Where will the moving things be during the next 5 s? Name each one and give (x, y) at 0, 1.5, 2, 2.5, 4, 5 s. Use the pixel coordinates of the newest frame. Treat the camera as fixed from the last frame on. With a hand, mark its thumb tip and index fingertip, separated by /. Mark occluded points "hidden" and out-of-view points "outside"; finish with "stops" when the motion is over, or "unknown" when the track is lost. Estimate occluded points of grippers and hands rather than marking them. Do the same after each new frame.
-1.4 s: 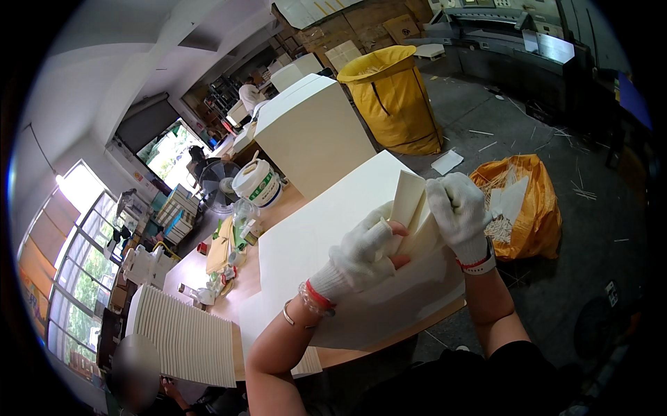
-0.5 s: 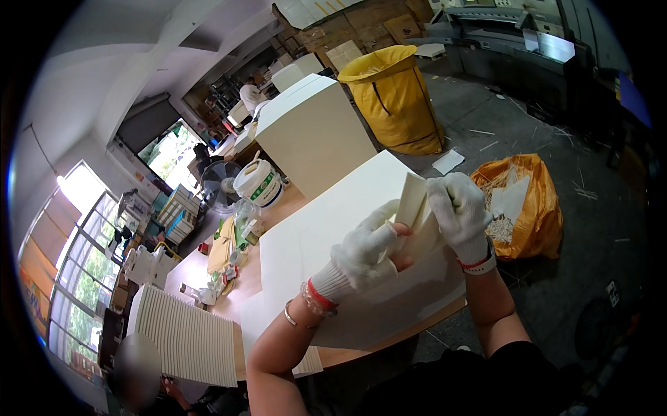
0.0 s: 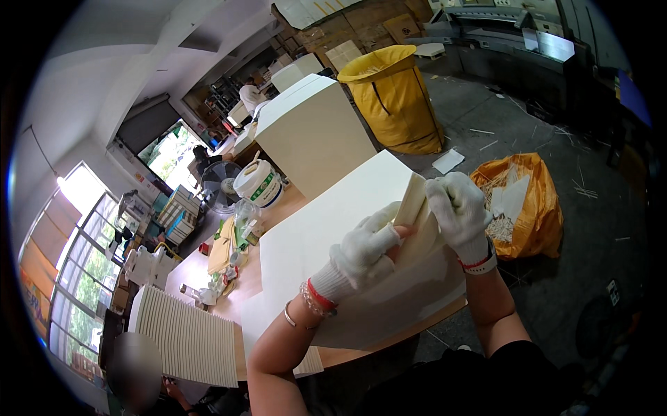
batch of white paper sheets: (331, 224) (199, 215) (160, 280) (242, 302) (275, 333) (254, 320)
batch of white paper sheets: hidden (351, 228) (351, 228) (351, 228) (351, 228) (345, 216)
left hand: (400, 262)/(407, 234) (190, 228)/(161, 198) (159, 285)/(136, 277) (280, 297)/(258, 283) (266, 379)/(261, 373) (399, 255)/(394, 248)
right hand: (429, 188)/(430, 188) (298, 339)/(287, 324) (266, 345)/(251, 321) (302, 329)/(297, 316) (319, 372)/(313, 356) (421, 206)/(438, 204)

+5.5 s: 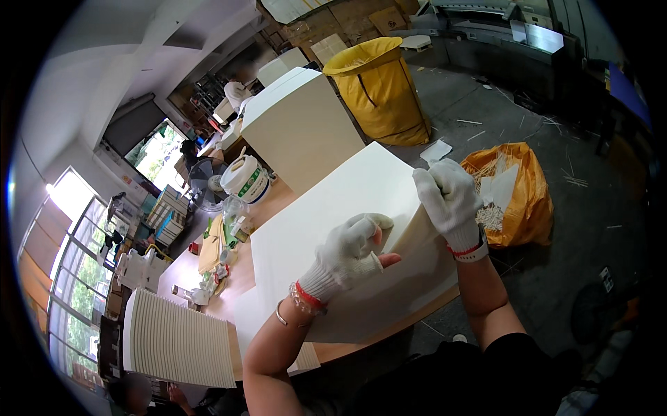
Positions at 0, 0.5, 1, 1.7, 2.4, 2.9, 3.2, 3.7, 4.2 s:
left hand: (391, 257)/(376, 241) (391, 255)/(399, 222) (392, 249)/(395, 215) (387, 249)/(397, 227) (390, 251)/(398, 218) (393, 253)/(403, 218) (393, 253)/(402, 223) (386, 250)/(401, 221) (391, 253)/(393, 225)

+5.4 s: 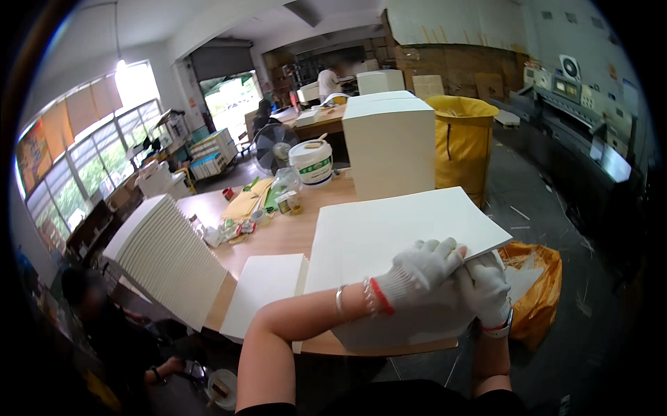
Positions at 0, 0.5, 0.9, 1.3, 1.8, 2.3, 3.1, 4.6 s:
batch of white paper sheets: (396, 231) (308, 153) (258, 187) (232, 191) (269, 243) (277, 295) (276, 299) (260, 288)
left hand: (449, 269)/(459, 245) (275, 169)/(251, 127) (205, 166)/(192, 152) (182, 171)/(168, 160) (299, 253)/(289, 228) (237, 329)/(236, 324) (234, 336)/(233, 332) (422, 280)/(429, 266)
right hand: (459, 266)/(461, 258) (317, 310)/(319, 295) (317, 308)/(318, 295) (302, 310)/(301, 279) (309, 306)/(304, 301) (292, 341)/(299, 327) (294, 348)/(298, 340) (499, 262)/(502, 260)

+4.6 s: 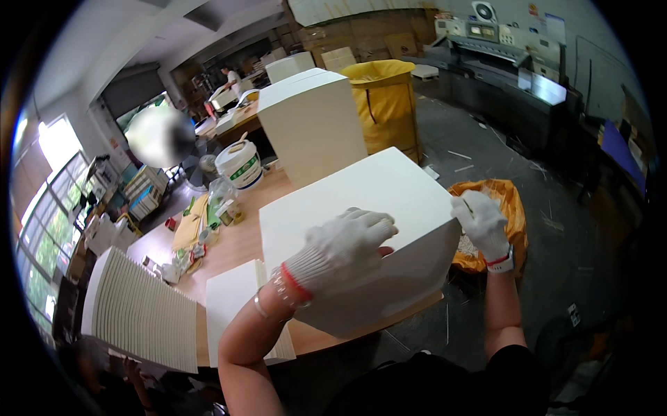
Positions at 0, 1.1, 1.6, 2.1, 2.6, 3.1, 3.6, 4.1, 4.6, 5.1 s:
left hand: (384, 249)/(386, 233) (401, 248)/(384, 233) (428, 235)/(415, 222) (433, 231)/(420, 220) (433, 231)/(428, 221) (406, 239)/(407, 231) (400, 240)/(394, 230) (403, 246)/(408, 210) (401, 245)/(410, 209) (403, 241)/(409, 214)
right hand: (458, 207)/(460, 205) (433, 185)/(436, 177) (412, 203)/(412, 186) (418, 206)/(416, 191) (458, 207)/(453, 196) (424, 194)/(441, 194) (437, 193)/(439, 174) (439, 188)/(440, 174) (443, 182)/(440, 177) (441, 183)/(438, 178)

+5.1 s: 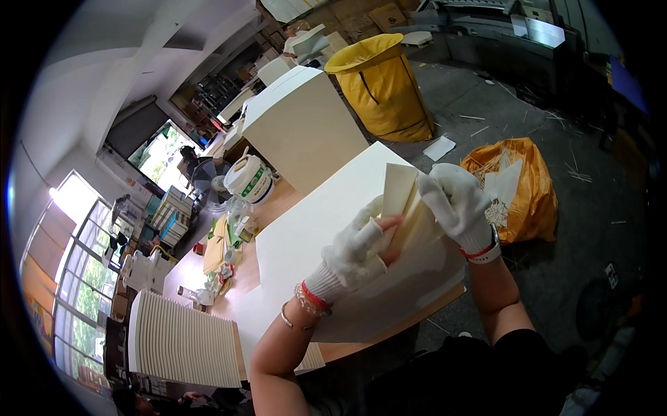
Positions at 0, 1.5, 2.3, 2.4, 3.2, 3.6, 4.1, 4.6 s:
batch of white paper sheets: (327, 216) (328, 216) (327, 217) (326, 217) (327, 218) (320, 220) (312, 230) (185, 244)
left hand: (394, 255)/(394, 226) (394, 254)/(401, 224) (387, 251)/(398, 224) (388, 253)/(398, 225) (395, 257)/(400, 234) (387, 250)/(395, 218) (344, 218)/(337, 177) (154, 267)/(139, 259)
right hand: (425, 186)/(423, 179) (426, 183)/(425, 184) (427, 184)/(426, 183) (427, 183)/(428, 186) (427, 183)/(420, 173) (430, 217)/(427, 203) (411, 232)/(403, 222) (297, 340)/(289, 326)

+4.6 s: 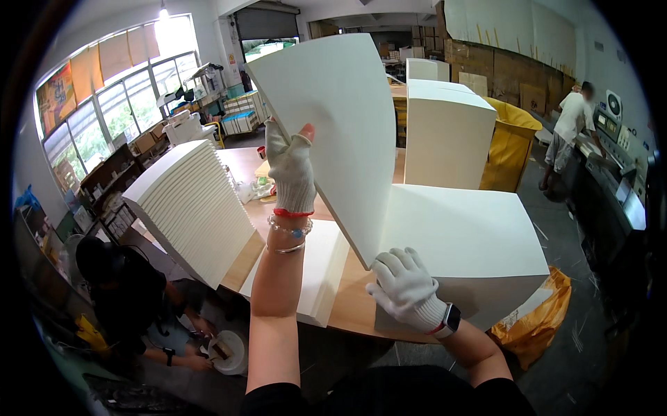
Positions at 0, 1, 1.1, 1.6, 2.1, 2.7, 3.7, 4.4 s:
batch of white paper sheets: (339, 135) (273, 79) (259, 74) (244, 160) (299, 224) (297, 262) (303, 253) (303, 253)
left hand: (307, 126)/(295, 106) (226, 32)/(222, 39) (218, 29)/(214, 34) (259, 189)/(234, 173) (337, 247)/(330, 224) (258, 299)/(258, 289) (247, 297)/(241, 283) (376, 275)/(366, 247)
right hand: (377, 288)/(383, 271) (379, 287)/(387, 268) (378, 287)/(388, 269) (320, 270)/(340, 230) (329, 284)/(330, 272) (321, 322)/(330, 302) (319, 329)/(324, 315) (537, 272)/(545, 259)

